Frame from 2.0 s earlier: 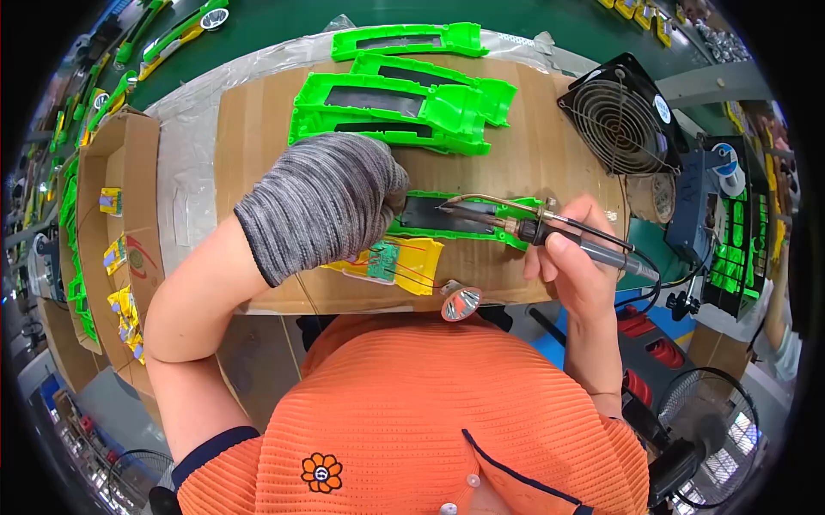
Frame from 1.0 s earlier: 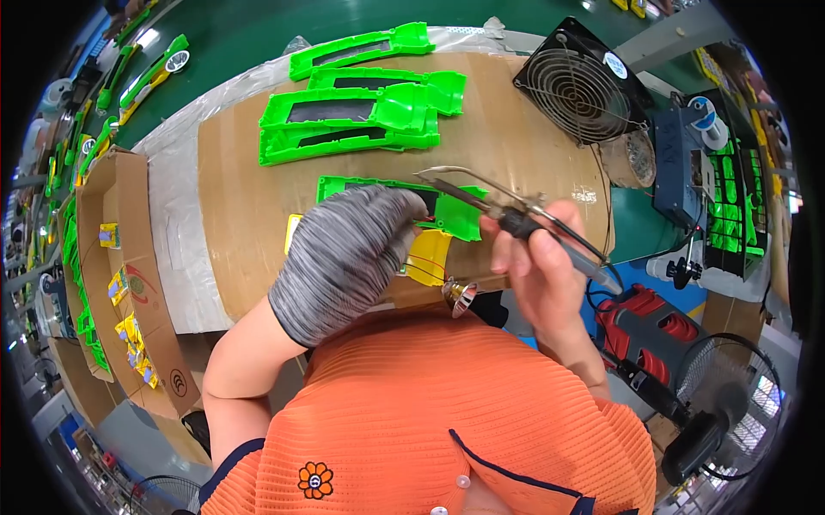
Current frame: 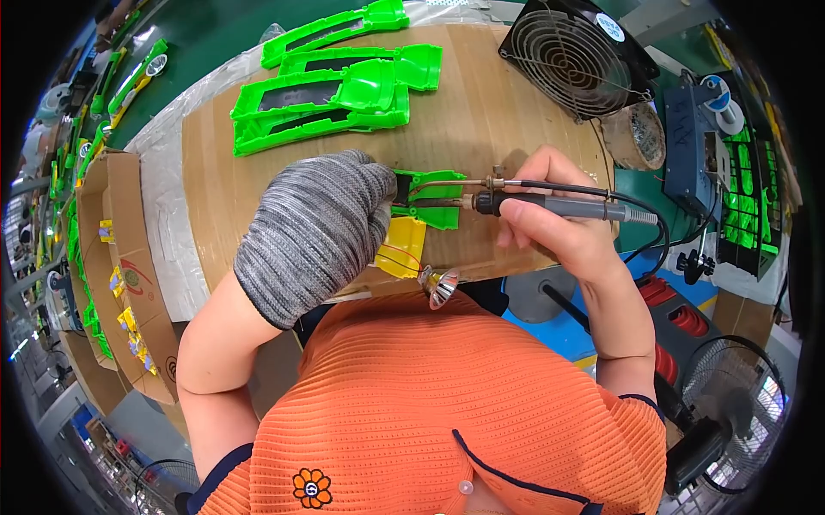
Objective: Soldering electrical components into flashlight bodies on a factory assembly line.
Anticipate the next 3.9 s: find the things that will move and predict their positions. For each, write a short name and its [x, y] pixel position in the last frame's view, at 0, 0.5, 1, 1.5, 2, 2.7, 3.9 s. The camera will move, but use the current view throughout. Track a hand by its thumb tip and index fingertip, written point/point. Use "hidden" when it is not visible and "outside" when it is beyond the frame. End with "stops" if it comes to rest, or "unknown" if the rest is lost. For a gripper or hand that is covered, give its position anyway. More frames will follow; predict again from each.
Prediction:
soldering iron with solder feed tube: [505, 203] [505, 198] [507, 195] [503, 193] [540, 195] [520, 176] [489, 241]
green flashlight shell with solar panel: [402, 193] [402, 193] [402, 193] [402, 193] [407, 192] [382, 157] [343, 164]
yellow flashlight body with circuit board and reflector: [394, 245] [394, 245] [394, 245] [394, 245] [394, 245] [376, 211] [335, 223]
left hand: [378, 204]/[380, 193] [385, 200]/[386, 187] [375, 201]/[379, 187] [379, 201]/[378, 189] [384, 200]/[382, 192] [357, 170]/[354, 165] [314, 251]/[329, 238]
right hand: [506, 207]/[520, 197] [507, 203]/[520, 190] [513, 193]/[524, 187] [505, 193]/[517, 187] [564, 200]/[558, 197] [549, 181]/[537, 175] [499, 248]/[507, 230]

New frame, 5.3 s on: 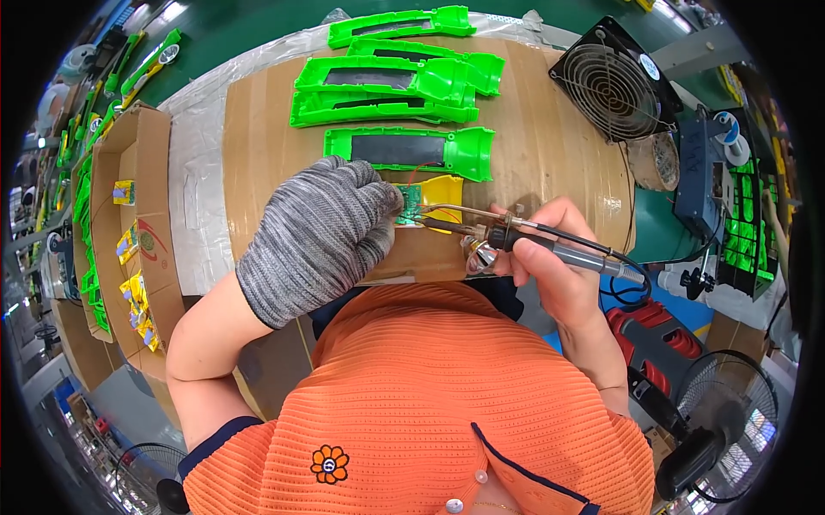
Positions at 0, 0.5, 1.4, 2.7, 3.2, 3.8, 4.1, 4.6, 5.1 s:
soldering iron with solder feed tube: [518, 241] [510, 242] [597, 192] [602, 194] [607, 191] [605, 207] [612, 202] [584, 163] [564, 246]
green flashlight shell with solar panel: [407, 151] [407, 151] [412, 160] outside stops
green flashlight shell with solar panel: [379, 77] [379, 77] [379, 77] [389, 86] [420, 161] [408, 162] stops
yellow flashlight body with circuit board and reflector: hidden hidden hidden outside outside outside outside [385, 233] [375, 214]
left hand: [374, 221]/[387, 206] [376, 222]/[389, 204] [365, 165]/[386, 119] [355, 100]/[363, 83] [400, 200]/[407, 176] outside outside [319, 251]/[349, 215] [358, 225]/[372, 201]
right hand: [521, 241]/[533, 232] [510, 248]/[525, 235] [610, 200]/[611, 198] [618, 204]/[617, 197] [618, 198]/[618, 200] [616, 211]/[616, 210] [626, 211]/[621, 211] [601, 174]/[602, 169] [577, 262]/[584, 242]

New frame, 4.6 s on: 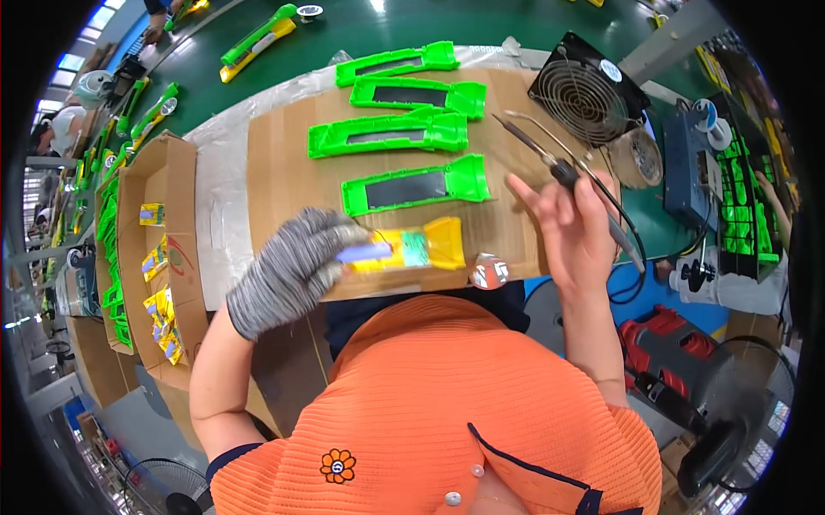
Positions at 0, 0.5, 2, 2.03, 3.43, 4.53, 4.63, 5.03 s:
soldering iron with solder feed tube: [567, 176] [553, 248] [532, 229] [538, 224] [528, 208] [512, 210] [512, 209] [526, 205]
green flashlight shell with solar panel: [414, 188] [414, 188] [414, 188] [414, 188] [460, 201] stops
yellow flashlight body with circuit board and reflector: [400, 248] [392, 231] stops
left hand: [342, 266]/[369, 234] [377, 242]/[388, 221] [378, 237]/[381, 222] [378, 238]/[381, 222] [395, 203]/[402, 193] [404, 199]/[409, 192] stops
right hand: [583, 184]/[584, 180] [565, 260]/[571, 243] [541, 228]/[549, 221] [549, 224]/[555, 218] [530, 207]/[536, 201] [510, 207]/[521, 204] [512, 206]/[522, 205] [529, 202]/[536, 199]

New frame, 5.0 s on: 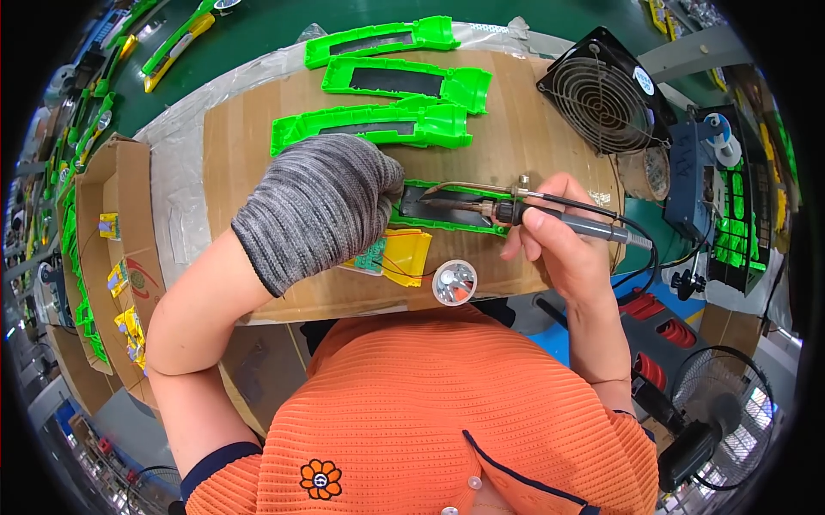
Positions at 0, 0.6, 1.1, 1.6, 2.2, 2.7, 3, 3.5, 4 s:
soldering iron with solder feed tube: [523, 215] [555, 236] [539, 231] [562, 248] [550, 246] [568, 246] [566, 236] [553, 215] [558, 264]
green flashlight shell with solar panel: [455, 207] [454, 214] [442, 206] [442, 206] [442, 206] [442, 206] [449, 209] [445, 179] [426, 181]
yellow flashlight body with circuit board and reflector: [369, 254] [369, 254] [369, 254] [369, 254] [369, 254] [369, 254] [369, 254] [437, 236] [391, 233]
left hand: [377, 204]/[384, 191] [380, 205]/[383, 190] [414, 241]/[425, 221] [435, 218]/[435, 208] [439, 216]/[436, 210] [437, 218]/[431, 213] [440, 215]/[434, 209] [428, 194]/[423, 181] [287, 255]/[293, 228]
right hand: [528, 213]/[535, 208] [563, 239]/[568, 230] [556, 239]/[553, 226] [569, 249]/[575, 241] [551, 249]/[561, 245] [572, 252]/[578, 243] [580, 244]/[578, 236] [566, 225]/[570, 215] [573, 276]/[574, 254]

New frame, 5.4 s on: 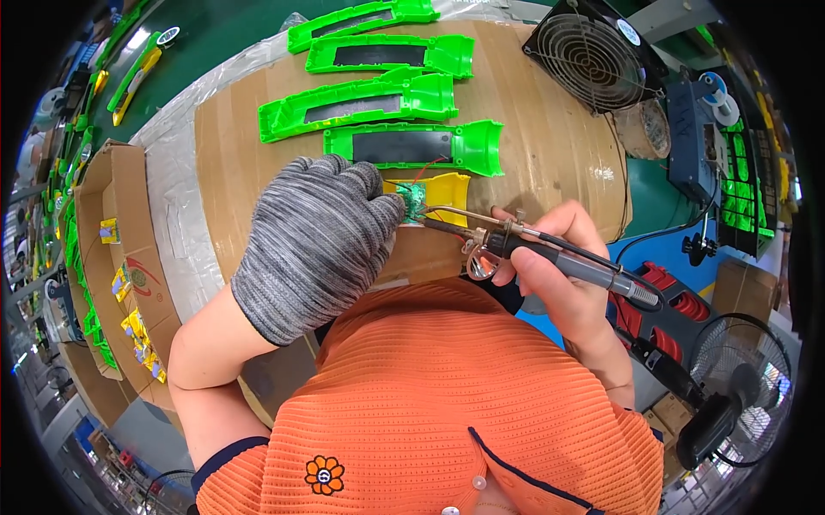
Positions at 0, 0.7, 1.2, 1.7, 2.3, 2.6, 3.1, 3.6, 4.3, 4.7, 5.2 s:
soldering iron with solder feed tube: [518, 248] [567, 182] [586, 181] [582, 182] [585, 193] [594, 179] [594, 171] [596, 229] [529, 228] [523, 225] [520, 226]
green flashlight shell with solar panel: [411, 147] [411, 147] [412, 183] outside [198, 25] stops
yellow flashlight body with circuit board and reflector: [404, 201] [404, 201] [405, 214] outside [201, 35] stops
green flashlight shell with solar panel: [358, 106] [358, 106] [358, 106] [358, 106] [358, 106] [358, 106] [372, 87] [384, 142] stops
yellow flashlight body with circuit board and reflector: hidden hidden hidden outside outside outside [387, 213] [402, 212] [416, 214] stops
left hand: [372, 225]/[383, 205] [379, 201]/[391, 170] [356, 222]/[390, 161] [226, 31]/outside outside outside [337, 128]/[360, 89] [358, 232]/[380, 200] [395, 226]/[394, 211] [382, 227]/[391, 212] [393, 231]/[396, 209]
right hand: [519, 256]/[536, 243] [582, 187]/[586, 184] [601, 190]/[603, 188] [599, 187]/[601, 188] [596, 195]/[598, 191] [610, 186]/[609, 184] [608, 184]/[610, 181] [615, 238]/[617, 217] [537, 225]/[550, 215] [528, 225]/[540, 215] [526, 223]/[541, 216]

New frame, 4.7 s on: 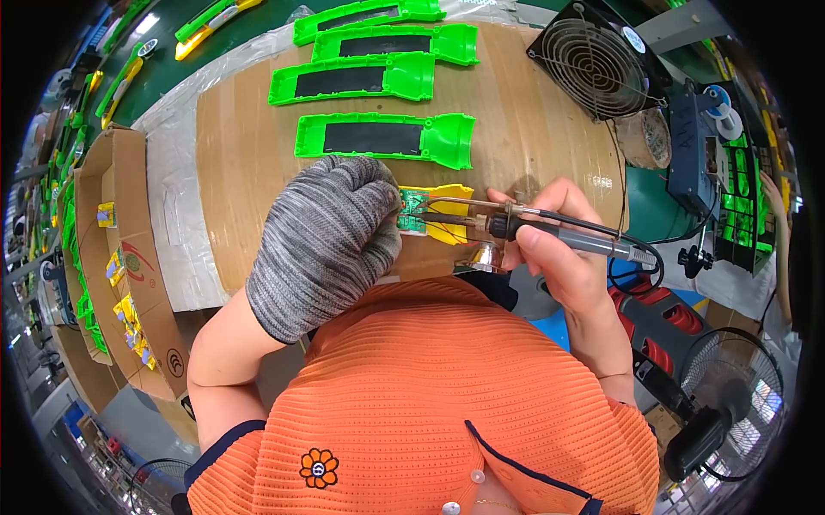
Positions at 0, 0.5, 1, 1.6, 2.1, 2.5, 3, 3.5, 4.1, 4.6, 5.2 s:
soldering iron with solder feed tube: [518, 229] [515, 230] [547, 223] [593, 199] [555, 175] [538, 181] [523, 185] [515, 181] [548, 183] [562, 191] [586, 200]
green flashlight shell with solar panel: [383, 138] [383, 138] [383, 138] [383, 138] [383, 138] [456, 164] [463, 164] stops
left hand: [377, 224]/[387, 209] [387, 228]/[391, 206] [388, 229]/[392, 207] [411, 227]/[432, 208] [350, 168]/[358, 151] [373, 165]/[381, 154] [382, 155]/[395, 146] [383, 155]/[393, 146] [383, 158]/[393, 148] [395, 200]/[400, 179] [449, 181]/[457, 169]
right hand: [523, 229]/[536, 220] [521, 227]/[536, 220] [555, 221]/[565, 211] [610, 204]/[610, 197] [567, 177]/[570, 165] [548, 181]/[553, 170] [526, 186]/[539, 182] [518, 182]/[532, 177] [560, 182]/[562, 175] [574, 193]/[577, 186] [599, 206]/[597, 196]

